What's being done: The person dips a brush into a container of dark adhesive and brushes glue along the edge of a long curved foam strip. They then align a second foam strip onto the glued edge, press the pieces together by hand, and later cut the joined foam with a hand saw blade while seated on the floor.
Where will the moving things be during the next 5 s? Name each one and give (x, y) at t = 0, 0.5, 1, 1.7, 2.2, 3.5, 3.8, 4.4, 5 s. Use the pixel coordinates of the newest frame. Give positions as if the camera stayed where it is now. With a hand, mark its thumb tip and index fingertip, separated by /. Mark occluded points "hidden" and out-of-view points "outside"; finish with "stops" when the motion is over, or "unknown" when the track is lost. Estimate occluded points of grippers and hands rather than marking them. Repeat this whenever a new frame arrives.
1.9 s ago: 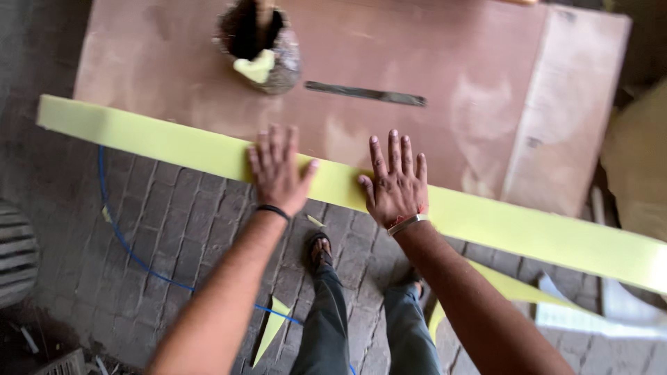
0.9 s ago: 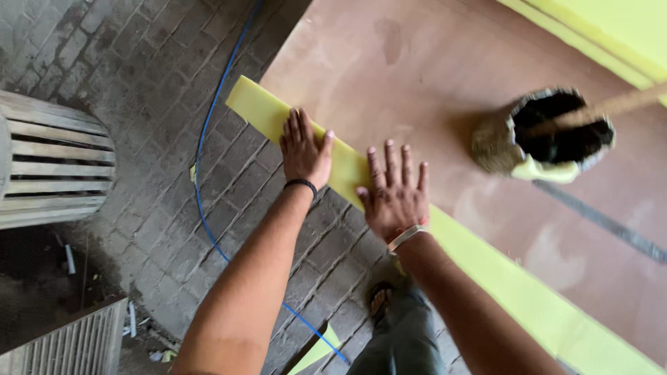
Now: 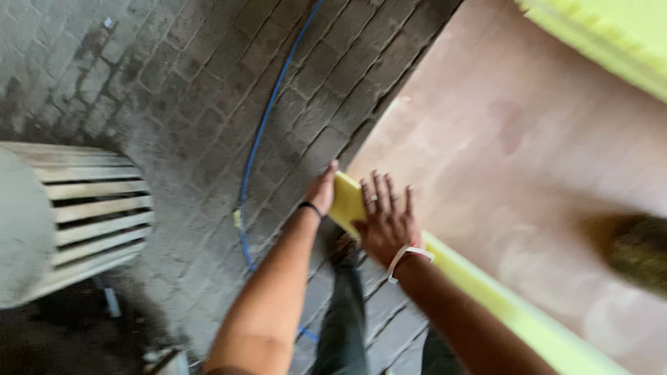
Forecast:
left hand: (334, 159)/(331, 170) (344, 169)/(346, 170) (407, 219)/(392, 185) outside outside/(659, 371) outside outside outside outside
right hand: (352, 223)/(364, 181) (343, 209)/(361, 171) (421, 263)/(458, 229) outside outside outside outside outside outside

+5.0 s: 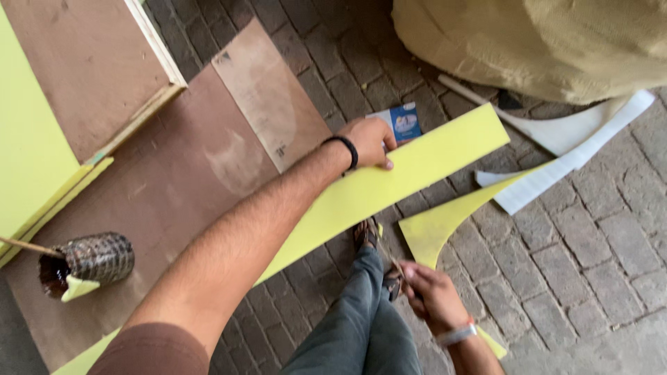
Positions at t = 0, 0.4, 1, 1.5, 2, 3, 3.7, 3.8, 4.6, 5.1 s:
long metal saw blade: (388, 255) (377, 240) (440, 173) (481, 65) outside (245, 176) outside outside outside outside
short rectangular yellow foam piece: hidden (439, 156) (421, 99) (355, 127) (345, 86) outside outside outside outside outside
left hand: (389, 168)/(392, 151) (400, 165)/(402, 150) (357, 136)/(361, 119) (305, 159)/(310, 151) (316, 133)/(315, 119) outside outside outside outside outside
right hand: (402, 259)/(390, 253) (413, 284)/(399, 278) (447, 236)/(440, 226) (432, 181)/(434, 177) (624, 55)/(600, 54) (419, 305)/(390, 293) outside outside outside outside

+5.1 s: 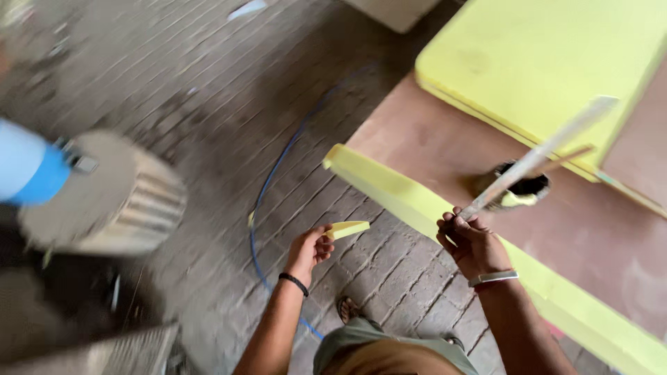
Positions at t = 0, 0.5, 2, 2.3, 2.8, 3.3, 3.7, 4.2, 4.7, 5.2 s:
long metal saw blade: (529, 160) (634, 283) outside outside outside outside outside outside outside outside
short rectangular yellow foam piece: (346, 229) (428, 280) outside stops
left hand: (320, 230)/(329, 230) (432, 275)/(435, 284) outside outside outside outside outside outside outside outside
right hand: (459, 218)/(457, 212) (555, 314)/(556, 302) outside outside outside outside outside (597, 369)/outside (599, 369)/(620, 374) (613, 373)/outside

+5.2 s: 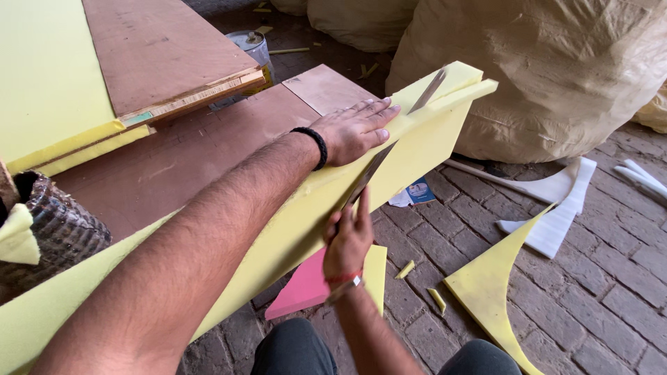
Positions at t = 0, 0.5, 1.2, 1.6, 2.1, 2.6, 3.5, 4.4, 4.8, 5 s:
long metal saw blade: (379, 159) (397, 121) (330, 214) (384, 214) (338, 151) (237, 163) (316, 180) (363, 198) (347, 199) (332, 213)
left hand: (383, 135)/(394, 106) (338, 161)/(353, 129) (339, 157)/(350, 126) (338, 156)/(348, 124) (228, 197)/(235, 161) (213, 182)/(221, 154) (262, 203)/(279, 160) (287, 221)/(309, 175) (282, 216)/(303, 171) (282, 216)/(302, 170)
right hand: (346, 208)/(364, 187) (343, 201)/(366, 176) (294, 272)/(299, 260) (339, 267)/(337, 266) (311, 222)/(307, 221) (242, 249)/(238, 247) (276, 259)/(269, 256) (336, 230)/(358, 205) (315, 238)/(336, 209) (307, 250)/(328, 225)

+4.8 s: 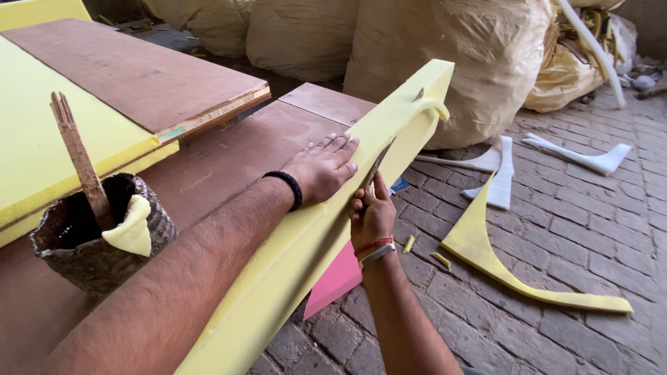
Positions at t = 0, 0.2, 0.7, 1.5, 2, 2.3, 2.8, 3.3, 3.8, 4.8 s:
long metal saw blade: (380, 158) (371, 172) (372, 169) (347, 198) (321, 225) (271, 280) (326, 259) (367, 185) (348, 198) (334, 202)
right hand: (363, 193)/(369, 171) (360, 203)/(367, 184) (354, 201)/(362, 182) (332, 241)/(341, 219) (303, 263)/(317, 235) (249, 310)/(272, 276) (292, 333)/(307, 310) (344, 231)/(353, 210) (335, 233)/(343, 211) (303, 254)/(321, 229)

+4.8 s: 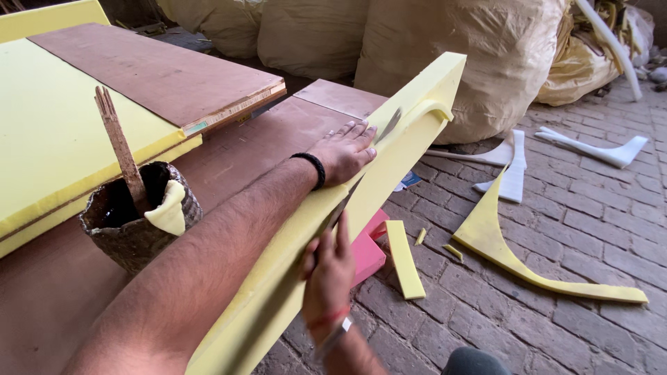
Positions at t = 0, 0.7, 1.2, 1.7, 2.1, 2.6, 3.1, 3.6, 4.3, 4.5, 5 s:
long metal saw blade: (352, 187) (333, 197) (296, 238) (286, 249) (269, 275) (355, 229) (359, 178) (422, 191) (387, 167) (338, 167) (296, 196)
thin yellow foam sliver: (422, 107) (422, 107) (422, 107) (422, 107) (422, 107) (422, 107) (422, 107) (443, 113) (493, 323) (493, 323) hidden
left hand: (374, 152)/(372, 125) (304, 198)/(304, 164) (297, 205)/(298, 170) (298, 202)/(297, 168) (299, 200)/(299, 166) (293, 205)/(293, 169) (283, 211)/(285, 172) (345, 183)/(332, 144) (373, 303)/(365, 264) (259, 235)/(257, 212) (131, 264)/(121, 239)
right hand: (324, 236)/(340, 214) (307, 242)/(323, 216) (271, 294)/(289, 264) (254, 304)/(277, 270) (233, 359)/(246, 331) (322, 301)/(322, 297) (354, 253)/(352, 248) (397, 244)/(395, 243) (381, 248)/(377, 244) (326, 246)/(324, 244) (239, 278)/(239, 276)

